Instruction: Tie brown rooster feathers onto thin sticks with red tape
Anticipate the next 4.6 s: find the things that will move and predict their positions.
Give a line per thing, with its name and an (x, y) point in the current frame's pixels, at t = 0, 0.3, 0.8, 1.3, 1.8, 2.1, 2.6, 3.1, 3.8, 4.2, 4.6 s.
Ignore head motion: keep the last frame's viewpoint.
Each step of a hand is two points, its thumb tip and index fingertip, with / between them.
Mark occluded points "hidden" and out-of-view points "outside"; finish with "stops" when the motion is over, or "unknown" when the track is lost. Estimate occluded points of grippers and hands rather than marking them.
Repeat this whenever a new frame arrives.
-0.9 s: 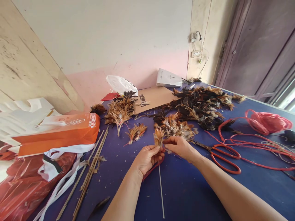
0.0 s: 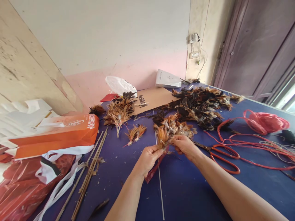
small brown feather bundle: (163, 138) (158, 137) (157, 136) (158, 136) (155, 136) (151, 136) (152, 143) (141, 134) (159, 141) (154, 136) (156, 136)
wide red plastic tape strip: (154, 169) (153, 164) (153, 164) (152, 167) (153, 167) (152, 152) (157, 173) (126, 168) stops
thin red tape strand: hidden hidden hidden hidden hidden (164, 144) (193, 124) (178, 129) (169, 139) (164, 141) (161, 146)
left hand: (165, 150)/(168, 149) (161, 146)/(164, 146) (162, 146)/(164, 144) (163, 146)/(165, 143) (160, 145)/(161, 145) (156, 143)/(157, 145) (152, 150)/(150, 156) (147, 140)/(148, 139) (162, 148)/(163, 151) (156, 146)/(157, 147) (157, 146)/(159, 147)
right hand: (169, 140)/(173, 143) (167, 141)/(169, 145) (165, 143)/(167, 146) (165, 146)/(165, 149) (164, 148)/(166, 149) (172, 137)/(173, 137) (211, 119)/(214, 119) (180, 129)/(182, 130) (172, 136)/(174, 138) (169, 144)/(170, 143) (163, 147)/(163, 150)

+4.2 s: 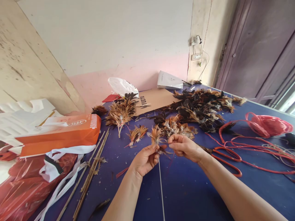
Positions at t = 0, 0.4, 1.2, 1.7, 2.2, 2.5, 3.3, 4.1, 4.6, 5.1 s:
small brown feather bundle: (156, 137) (157, 137) (162, 139) (156, 136) (161, 139) (158, 139) (165, 144) (166, 143) (168, 141) (169, 140)
thin red tape strand: (165, 142) (162, 147) (165, 152) (165, 152) (165, 152) (167, 153) (169, 152) hidden hidden hidden
left hand: (157, 147)/(159, 148) (158, 147)/(160, 148) (164, 148)/(165, 155) (159, 144)/(160, 150) (165, 150)/(165, 157) (164, 149)/(165, 154) (169, 156)/(170, 160) (168, 152)/(166, 160) (167, 152)/(169, 159) (168, 151)/(166, 161)
right hand: (170, 145)/(171, 144) (164, 148)/(164, 151) (168, 153)/(169, 156) (166, 146)/(169, 148) (165, 147)/(169, 149) (167, 142)/(171, 145) (171, 138)/(173, 141) (162, 149)/(164, 152) (163, 146)/(166, 150) (165, 145)/(168, 148)

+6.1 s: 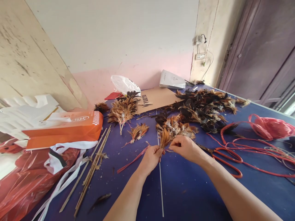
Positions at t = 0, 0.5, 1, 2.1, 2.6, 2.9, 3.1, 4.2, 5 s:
small brown feather bundle: (164, 140) (176, 160) (159, 134) (163, 136) (163, 138) (163, 154) (162, 157) (163, 152) (164, 153)
thin red tape strand: (167, 150) (164, 149) (161, 148) (161, 147) hidden hidden hidden (164, 149) (165, 147)
left hand: (163, 149)/(164, 155) (175, 162)/(175, 171) (158, 142)/(160, 150) (159, 144)/(160, 153) (161, 144)/(161, 154) (166, 149)/(167, 157) (167, 150)/(169, 157) (165, 149)/(166, 154) (166, 147)/(165, 149)
right hand: (171, 148)/(172, 151) (171, 152)/(173, 154) (164, 149)/(166, 154) (162, 148)/(163, 153) (164, 150)/(162, 153) (168, 149)/(167, 154) (168, 148)/(168, 152) (170, 151)/(170, 153) (170, 152)/(171, 154)

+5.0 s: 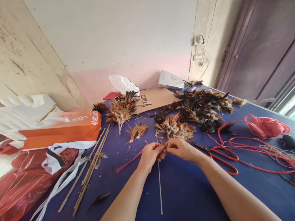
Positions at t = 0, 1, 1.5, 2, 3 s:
right hand: (169, 150)/(170, 152) (167, 143)/(165, 146) (167, 145)/(168, 148) (166, 146)/(165, 147) (168, 146)/(166, 147)

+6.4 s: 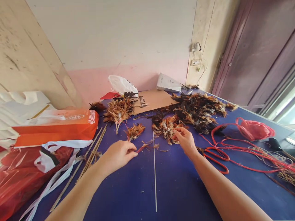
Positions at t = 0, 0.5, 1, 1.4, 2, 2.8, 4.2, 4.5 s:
wide red plastic tape strip: (139, 150) (127, 161) (128, 158) stops
left hand: (139, 153)/(138, 153) (157, 133)/(159, 136) (160, 142)/(162, 141) (162, 143)/(165, 143) (162, 144)/(165, 143) (178, 142)/(181, 140) (184, 138)/(179, 138) (183, 136)/(179, 138)
right hand: (174, 130)/(173, 130) (183, 129)/(181, 130) (191, 131)/(189, 132) (187, 133)/(185, 134) (188, 137)/(184, 138) (191, 137)/(185, 135) (184, 138)/(180, 138) (184, 140)/(179, 140)

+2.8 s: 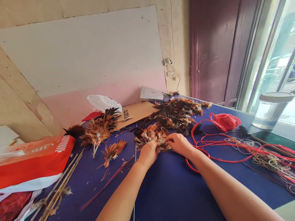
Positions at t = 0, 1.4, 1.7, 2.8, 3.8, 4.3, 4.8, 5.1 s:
orange-brown feather tuft: (161, 145) (156, 148) (156, 150) (157, 150) (152, 135) stops
left hand: (159, 151)/(162, 147) (160, 145)/(158, 146) (159, 143)/(158, 147) (160, 149)/(162, 147) (157, 139)/(156, 141) (159, 140)/(161, 140) (154, 137)/(154, 137) (157, 139)/(157, 140)
right hand: (170, 142)/(165, 142) (162, 145)/(159, 146) (162, 147)/(158, 148) (163, 149)/(161, 150) (157, 142)/(159, 147) stops

